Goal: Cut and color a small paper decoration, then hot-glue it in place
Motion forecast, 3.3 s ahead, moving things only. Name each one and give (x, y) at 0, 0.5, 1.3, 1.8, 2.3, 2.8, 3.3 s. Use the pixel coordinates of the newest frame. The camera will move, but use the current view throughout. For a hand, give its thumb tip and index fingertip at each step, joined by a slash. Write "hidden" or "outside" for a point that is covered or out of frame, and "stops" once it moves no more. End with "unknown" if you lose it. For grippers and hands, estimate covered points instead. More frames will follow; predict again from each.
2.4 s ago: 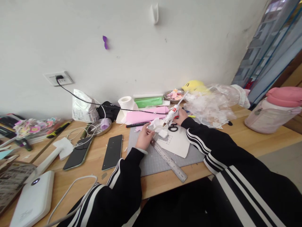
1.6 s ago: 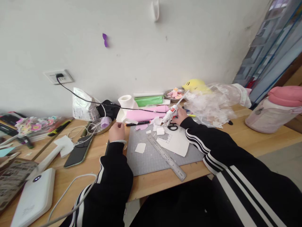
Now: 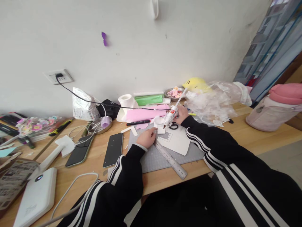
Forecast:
white hot glue gun: (171, 115) (171, 116) (171, 115) (168, 114) (165, 117) stops
left hand: (158, 133)/(157, 130) (158, 133)/(157, 130) (158, 134)/(157, 131) (157, 133)/(155, 132) (150, 127)/(148, 127) stops

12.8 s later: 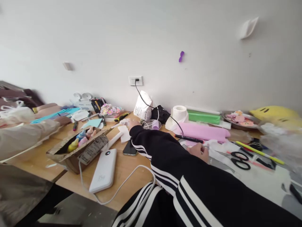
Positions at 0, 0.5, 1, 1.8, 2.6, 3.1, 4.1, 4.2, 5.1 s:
black-handled scissors: (236, 158) (236, 158) (235, 158) (233, 158) (255, 170) (256, 177) (256, 194) (256, 196) (257, 199)
small white paper piece: hidden hidden (205, 148) (211, 154) (212, 152) (215, 154) (227, 162) (227, 163) (229, 170)

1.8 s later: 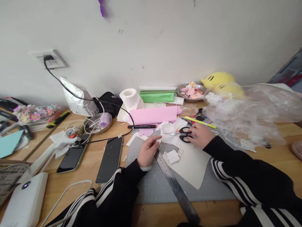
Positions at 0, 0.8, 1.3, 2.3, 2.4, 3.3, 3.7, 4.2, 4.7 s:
black-handled scissors: (183, 133) (192, 146) (191, 153) (189, 168) (189, 170) (189, 173) (188, 173) (186, 170) (189, 167)
small white paper piece: (159, 141) (158, 138) (159, 141) (166, 150) (165, 151) (167, 157) (167, 157) (167, 154) (164, 150)
left hand: (160, 142)/(161, 137) (160, 140)/(161, 135) (161, 143)/(161, 137) (169, 153)/(170, 147) (170, 153)/(170, 147) (171, 160)/(171, 157) (172, 159)/(171, 158) (171, 158)/(169, 155) (169, 150)/(166, 153)
right hand: (188, 136)/(187, 133) (189, 151)/(187, 154) (192, 148)/(188, 161) (188, 164)/(189, 179) (188, 165)/(189, 179) (188, 171)/(189, 182) (186, 169)/(189, 182) (184, 167)/(189, 181) (187, 162)/(190, 178)

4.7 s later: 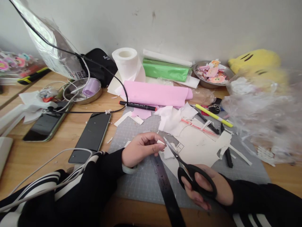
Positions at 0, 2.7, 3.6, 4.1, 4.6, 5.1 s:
white hot glue gun: (45, 96) hidden hidden (183, 121) (182, 123) (183, 124)
black-handled scissors: (188, 170) (198, 135) stops
small white paper piece: (161, 144) hidden (134, 121) (137, 119) stops

